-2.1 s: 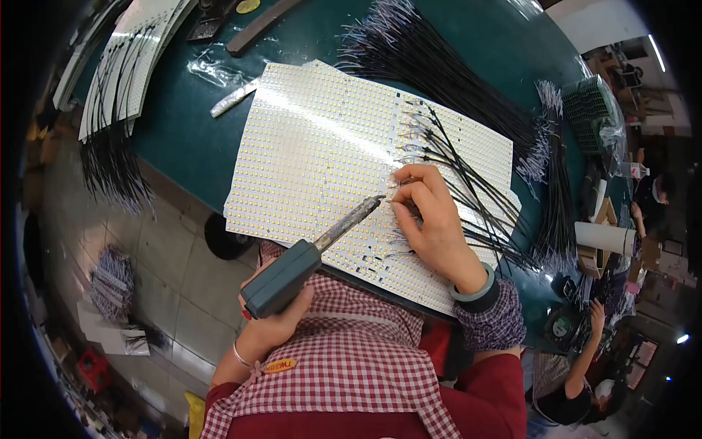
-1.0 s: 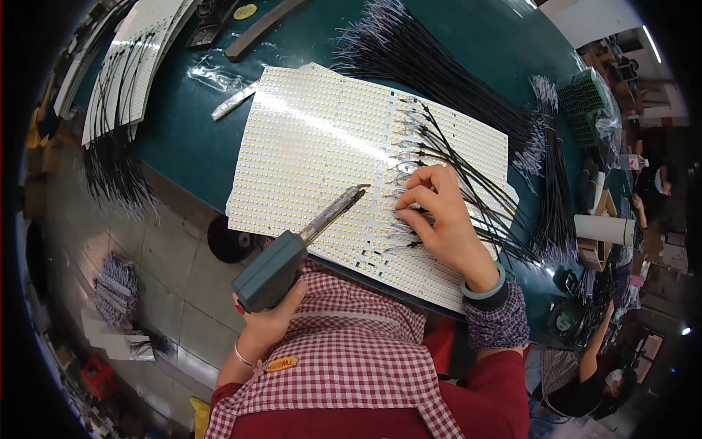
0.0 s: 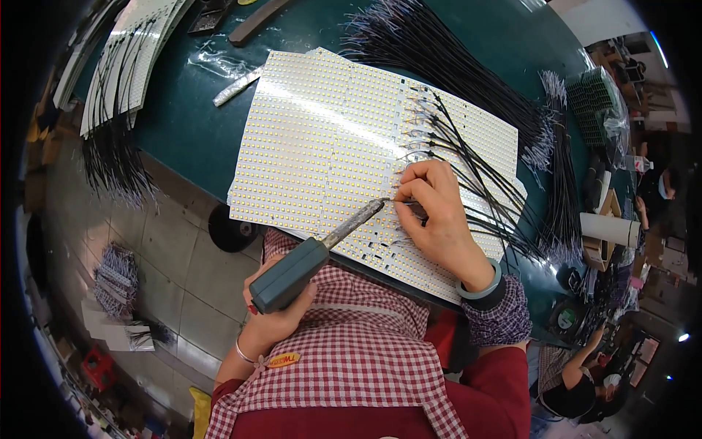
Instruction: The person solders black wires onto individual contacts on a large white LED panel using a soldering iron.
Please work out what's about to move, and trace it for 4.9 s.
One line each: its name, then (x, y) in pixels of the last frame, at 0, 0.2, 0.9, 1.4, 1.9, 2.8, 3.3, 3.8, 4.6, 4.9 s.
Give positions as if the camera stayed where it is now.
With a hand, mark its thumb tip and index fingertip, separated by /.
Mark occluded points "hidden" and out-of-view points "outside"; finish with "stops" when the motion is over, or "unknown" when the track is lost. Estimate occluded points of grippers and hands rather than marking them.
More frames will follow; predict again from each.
teal soldering gun: (301, 263) (304, 265) (290, 263) (282, 258) (283, 263) (296, 273) (291, 275) stops
right hand: (401, 204)/(408, 199) (401, 202)/(407, 198) (402, 204)/(407, 198) (417, 195)/(420, 187) (407, 213)/(414, 209) (399, 218)/(407, 214) (399, 216)/(405, 212) (403, 216)/(408, 211) (407, 224)/(412, 218) (405, 224)/(410, 218)

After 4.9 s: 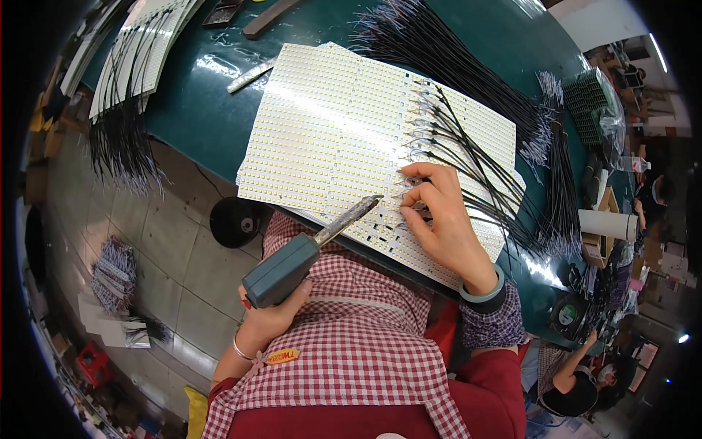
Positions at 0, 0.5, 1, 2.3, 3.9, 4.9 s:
teal soldering gun: (292, 260) (299, 265) (301, 267) (290, 265) (285, 269) (269, 282)
left hand: (307, 285)/(298, 267) (310, 289)/(303, 270) (308, 291)/(304, 275) (305, 291)/(296, 271) (301, 293)/(292, 277) (297, 302)/(289, 287)
right hand: (409, 210)/(413, 203) (402, 212)/(407, 206) (402, 212)/(409, 206) (411, 207)/(415, 201) (395, 224)/(397, 216) (398, 225)/(401, 218)

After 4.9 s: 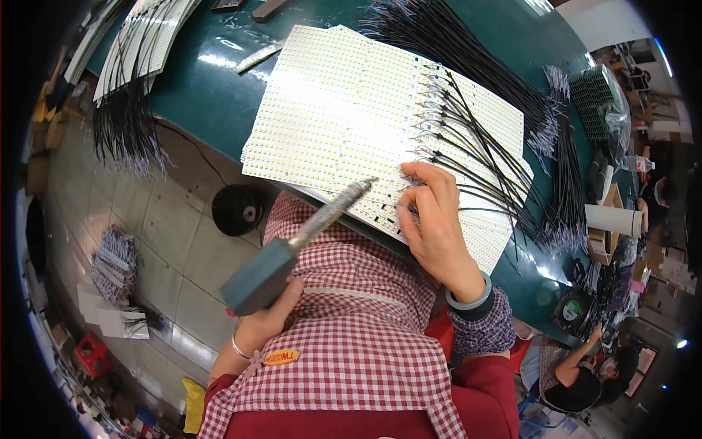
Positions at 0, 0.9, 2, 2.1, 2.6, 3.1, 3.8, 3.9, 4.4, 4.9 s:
teal soldering gun: (272, 264) (206, 180) (148, 301) (146, 308) (133, 233) (152, 186) (180, 205) (191, 201) (280, 235) (277, 268)
white LED panel with many soldered wires: (384, 137) (396, 140) outside (151, 11) stops
black wire: hidden hidden hidden hidden hidden hidden hidden (583, 32) (499, 187) (494, 187)
left hand: (300, 287)/(292, 271) (236, 192)/(219, 180) (161, 288)/(153, 292) (159, 290)/(150, 294) (156, 236)/(141, 230) (185, 197)/(163, 181) (216, 225)/(188, 202) (226, 224)/(199, 198) (300, 275)/(287, 238) (295, 293)/(288, 268)
right hand: (406, 208)/(410, 200) (488, 120)/(496, 95) outside outside outside outside outside (587, 42)/(585, 46) (419, 223)/(426, 218) (401, 228)/(411, 230)

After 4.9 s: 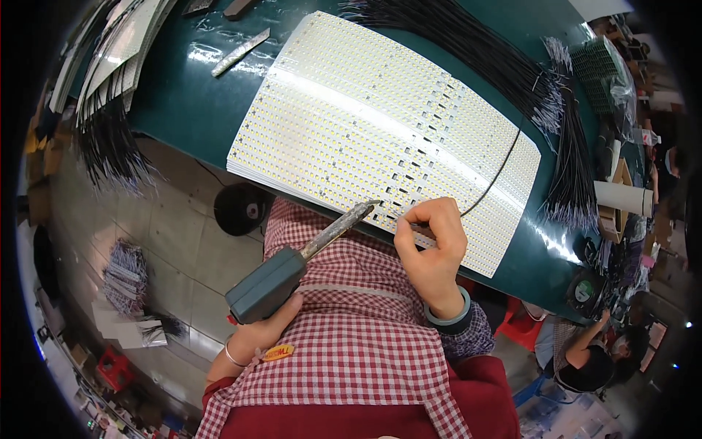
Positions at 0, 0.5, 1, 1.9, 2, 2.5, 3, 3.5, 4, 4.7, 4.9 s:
teal soldering gun: (279, 274) (287, 283) (290, 282) (282, 279) (285, 278) (290, 281) (278, 276) (232, 230) (235, 187) (216, 164) (203, 174)
black wire: (499, 173) (498, 173) (498, 174) (497, 172) (497, 173) (496, 175) (502, 176) (500, 185) (508, 181) (520, 238) (520, 238)
left hand: (299, 298)/(289, 273) (298, 305)/(294, 287) (302, 304)/(297, 286) (299, 301)/(293, 279) (299, 301)/(294, 279) (300, 301)/(297, 283) (296, 298)/(289, 278) (262, 259)/(247, 228) (256, 233)/(255, 203) (243, 207)/(240, 177) (233, 211)/(230, 184)
right hand: (402, 223)/(412, 225) (400, 225)/(408, 226) (400, 223)/(408, 226) (400, 224)/(407, 226) (398, 224)/(405, 226) (396, 225)/(403, 227) (399, 222)/(407, 225) (385, 220)/(395, 220) (435, 230)/(446, 221) outside outside

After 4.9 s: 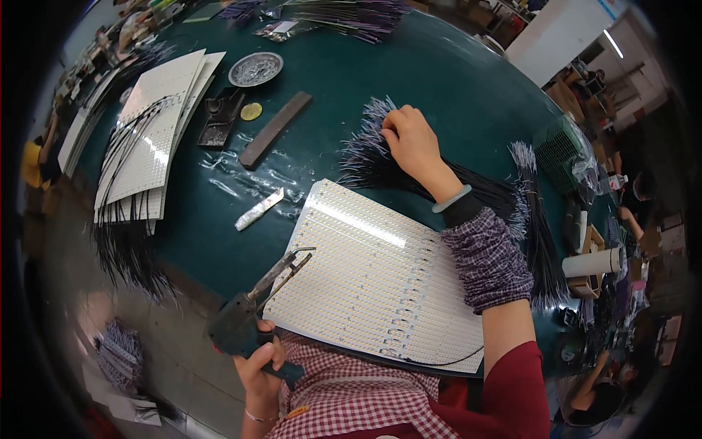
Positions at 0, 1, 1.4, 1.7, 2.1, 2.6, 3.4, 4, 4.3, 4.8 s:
teal soldering gun: (239, 316) (292, 372) (309, 385) (312, 385) (318, 385) (307, 385) (315, 386) (306, 383) (306, 382) (315, 383)
left hand: (269, 348)/(262, 325) (313, 396)/(303, 373) (322, 401)/(316, 386) stops
right hand: (387, 127)/(389, 125) (400, 335)/(406, 332) (400, 340)/(406, 340) stops

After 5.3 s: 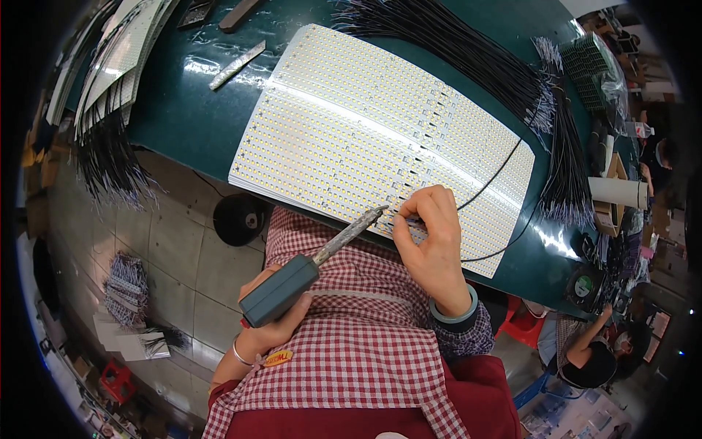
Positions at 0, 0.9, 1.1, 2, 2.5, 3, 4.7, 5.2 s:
teal soldering gun: (292, 281) (299, 277) (294, 280) (248, 228) (126, 204) (54, 311) (284, 244) (293, 253)
left hand: (305, 301)/(301, 285) (309, 298)/(304, 281) (307, 299)/(302, 281) (260, 272)/(275, 238) (142, 240)/(144, 204) unknown
right hand: (402, 219)/(408, 218) (403, 215)/(410, 217) (404, 216)/(411, 217) (404, 219)/(409, 216) (442, 187)/(440, 165) outside (413, 200)/(418, 194) (408, 205)/(413, 202)

